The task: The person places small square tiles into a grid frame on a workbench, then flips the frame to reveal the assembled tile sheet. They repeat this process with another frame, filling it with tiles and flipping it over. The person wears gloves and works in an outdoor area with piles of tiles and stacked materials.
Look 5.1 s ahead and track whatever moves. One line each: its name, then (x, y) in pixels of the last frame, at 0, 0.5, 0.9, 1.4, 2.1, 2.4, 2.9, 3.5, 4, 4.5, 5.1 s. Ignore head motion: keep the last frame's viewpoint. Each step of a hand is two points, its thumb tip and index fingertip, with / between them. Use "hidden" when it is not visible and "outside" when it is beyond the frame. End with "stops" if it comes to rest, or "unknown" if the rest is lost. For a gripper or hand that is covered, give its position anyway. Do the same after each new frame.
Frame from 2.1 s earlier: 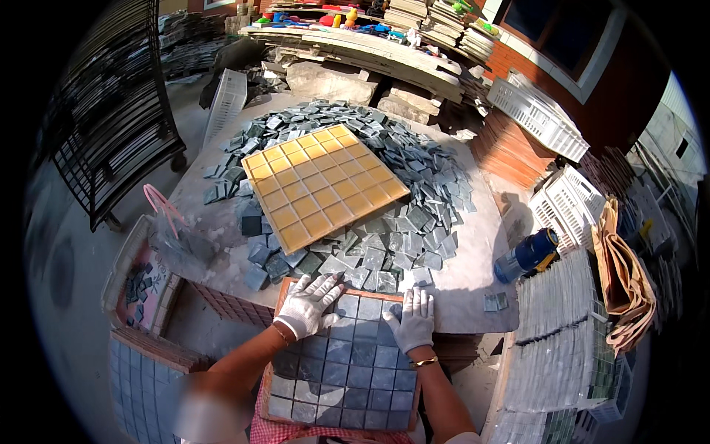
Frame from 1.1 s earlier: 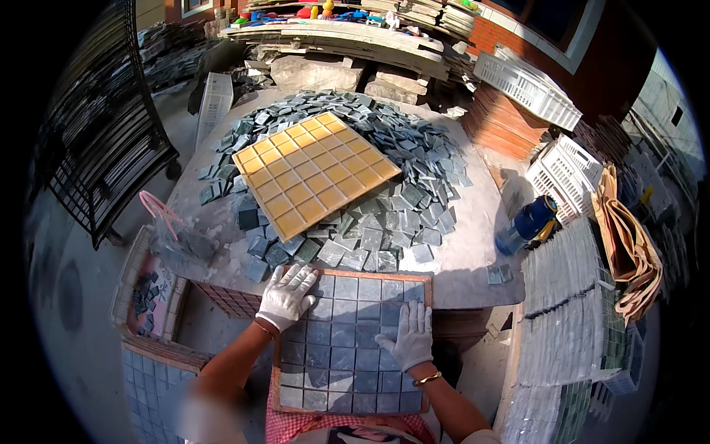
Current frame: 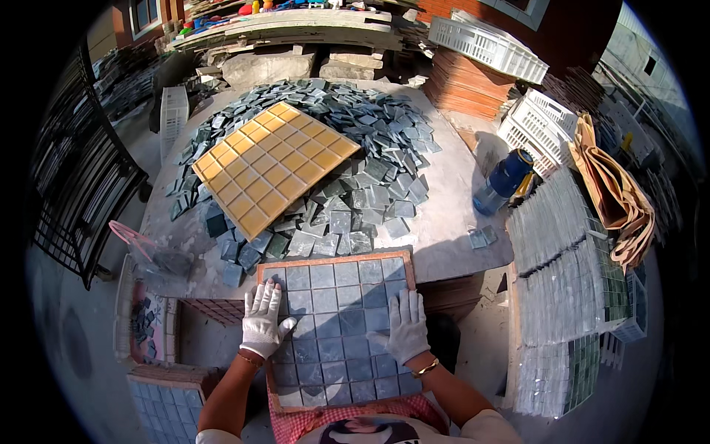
brown grid frame filled with tiles: (338, 330) (342, 331) (344, 329) (343, 329) (344, 327) (341, 333) (340, 333) (340, 337) (340, 334) (336, 335) (237, 383)
left hand: (295, 322)/(275, 285) (306, 333)/(280, 297) (392, 330)/(386, 294) (428, 390)/(434, 357) (326, 377)/(316, 343) (296, 377)/(273, 348) (323, 408)/(308, 369) (339, 401)/(328, 362) (262, 369)/(243, 352) (269, 343)/(280, 341) (213, 403)/(223, 397)
right hand: (369, 335)/(397, 297) (367, 280)/(383, 250) (444, 302)/(456, 284) (451, 322)/(462, 306) (451, 336)/(461, 320) (388, 371)/(401, 343) (372, 395)/(370, 364) (396, 351)/(416, 312) (419, 347)/(423, 328) (428, 345)/(425, 345) (366, 329)/(356, 330)

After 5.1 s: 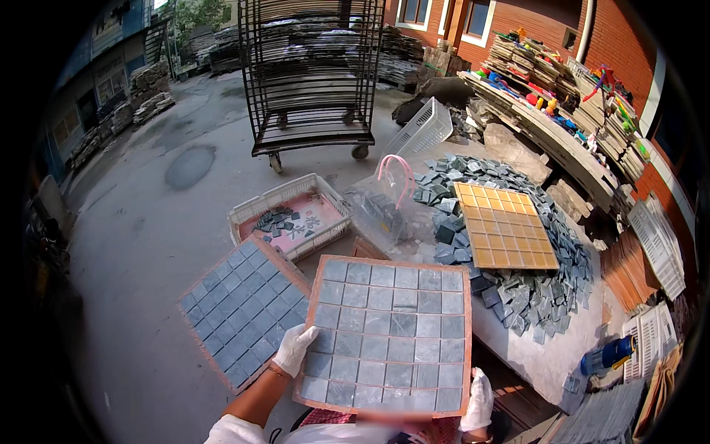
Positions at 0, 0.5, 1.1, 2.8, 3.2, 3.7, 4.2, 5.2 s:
brown grid frame filled with tiles: (388, 335) (244, 306) (252, 307) (261, 310) stops
yellow grid frame: (505, 226) (505, 226) (505, 226) (462, 345) (442, 363) (450, 352) stops
bunch of gray-green tiles: hidden hidden hidden hidden hidden hidden (501, 248) (489, 305)
left hand: (317, 327)/(323, 331) (184, 342)/(197, 342) (183, 341)/(184, 360) (387, 351)/(393, 343) (374, 366)/(381, 365) (454, 262)/(456, 237) (501, 237)/(500, 228) (490, 304)/(496, 282)
right hand: (484, 377)/(472, 374) (313, 304)/(312, 304) (303, 304)/(307, 307) (509, 417)/(500, 400) (470, 426)/(474, 414) (515, 324)/(531, 310) (519, 246)/(529, 242) (488, 305)/(507, 296)

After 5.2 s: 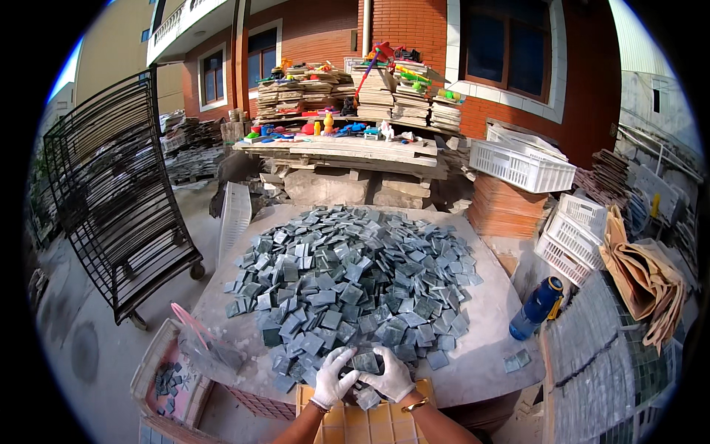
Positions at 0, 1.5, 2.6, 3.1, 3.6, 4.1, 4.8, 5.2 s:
bunch of gray-green tiles: (365, 366) (356, 423) stops
gray-green square tile: hidden hidden hidden outside (403, 443) outside outside outside
left hand: (357, 373)/(350, 349) (358, 443)/(359, 442) outside outside outside outside outside outside
right hand: (357, 375)/(374, 351) outside/(407, 426) outside outside/(412, 435) outside/(409, 429) outside/(418, 439) outside outside

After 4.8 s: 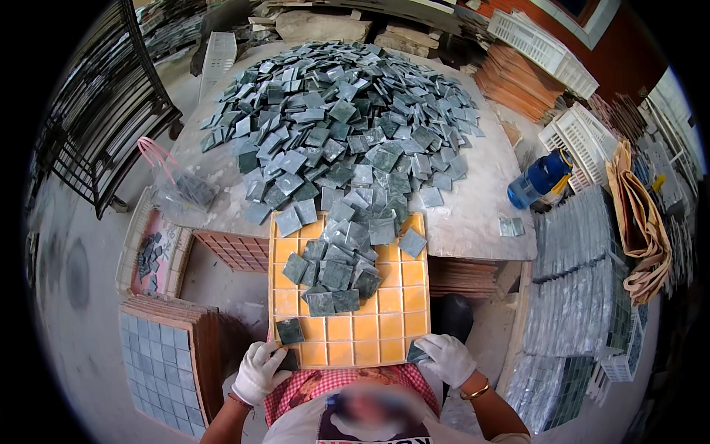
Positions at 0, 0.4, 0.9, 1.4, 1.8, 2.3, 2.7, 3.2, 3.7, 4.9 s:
gray-green square tile: (346, 300) (346, 300) (346, 300) (352, 297) (399, 343) (390, 351) (393, 349) (390, 350) (390, 349) (387, 368)
gray-green square tile: (321, 303) (321, 303) (321, 303) (321, 303) (325, 304) (316, 350) (318, 354) (319, 353) (318, 349) (314, 354)
left hand: (286, 375)/(284, 352) (288, 369)/(287, 349) (289, 367)/(286, 348) (309, 333)/(304, 307) (326, 317)/(325, 296) (315, 358)/(317, 341) (313, 369)/(315, 344) (316, 367)/(320, 345) (321, 368)/(326, 356) (377, 368)/(382, 351)
right hand: (421, 363)/(418, 342) (418, 360)/(412, 344) (418, 360)/(418, 335) (353, 306)/(355, 287) (399, 339)/(395, 330) (392, 364)/(394, 340) (408, 343)/(412, 322) (386, 335)/(387, 322) (392, 359)/(396, 339) (392, 381)/(390, 354)

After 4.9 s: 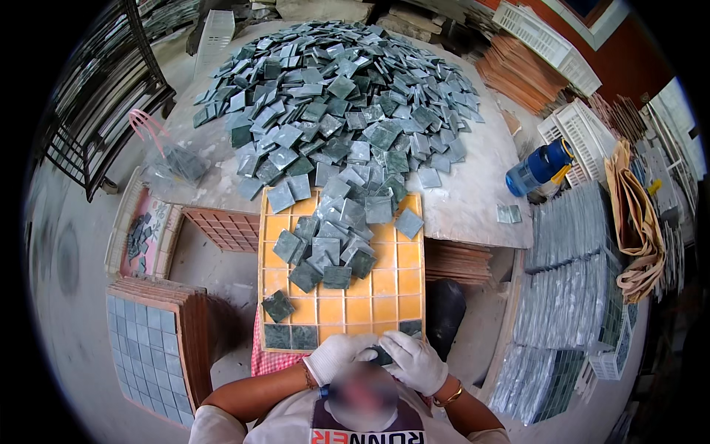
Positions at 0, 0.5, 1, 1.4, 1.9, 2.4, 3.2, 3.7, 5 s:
gray-green square tile: (380, 354) (384, 335) (371, 338) (357, 341) stops
gray-green square tile: (337, 277) (337, 277) (337, 277) (343, 279) (369, 311) (364, 327) (365, 334) (359, 335) (349, 336)
gray-green square tile: (306, 276) (306, 276) (306, 276) (306, 276) (310, 277) (317, 327) (314, 323) (332, 336) (333, 338)
dark green square tile: hidden hidden hidden hidden (360, 266) (360, 266) (360, 266) (360, 266) (365, 307)
gray-green square tile: hidden hidden hidden hidden hidden hidden hidden (321, 270) (332, 310)
left hand: (370, 353)/(375, 336) (260, 314)/(260, 298) (284, 347)/(287, 337) (294, 308)/(292, 293) (317, 291)/(297, 261) (322, 342)/(318, 309) (319, 343)/(324, 315) (326, 353)/(326, 328) (327, 315)/(327, 293)
right hand: (385, 367)/(384, 339) (392, 346)/(391, 324) (355, 321)/(355, 301) (350, 285)/(355, 267) (379, 325)/(379, 309) (369, 339)/(368, 311) (367, 349)/(367, 324) (366, 350)/(363, 325) (364, 321)/(366, 292)

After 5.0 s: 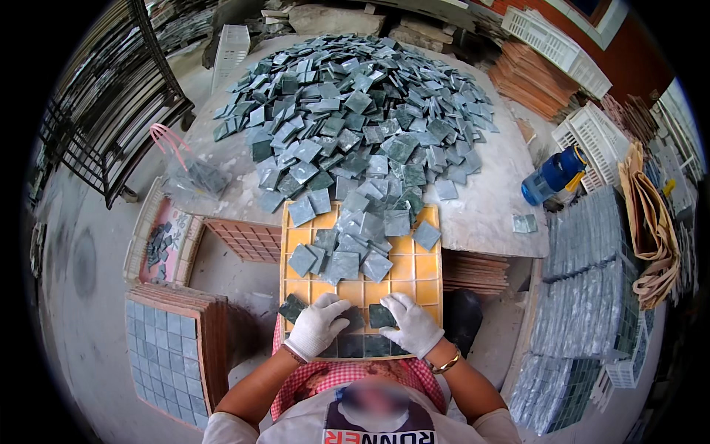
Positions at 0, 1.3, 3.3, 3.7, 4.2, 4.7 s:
dark green square tile: (293, 307) (292, 308) (324, 321) stops
blue-gray square tile: hidden hidden hidden hidden (310, 259) (290, 323)
dark green square tile: hidden hidden hidden hidden (361, 266) (414, 311)
left hand: (345, 324)/(346, 303) (302, 325)/(286, 299) (328, 330)/(319, 296) (267, 320)/(257, 305) (311, 274)/(301, 249) (285, 318)/(290, 307)
right hand: (381, 330)/(384, 301) (382, 290)/(389, 266) (375, 334)/(377, 310) (359, 332)/(360, 308) (359, 279)/(357, 256) (415, 310)/(414, 298)

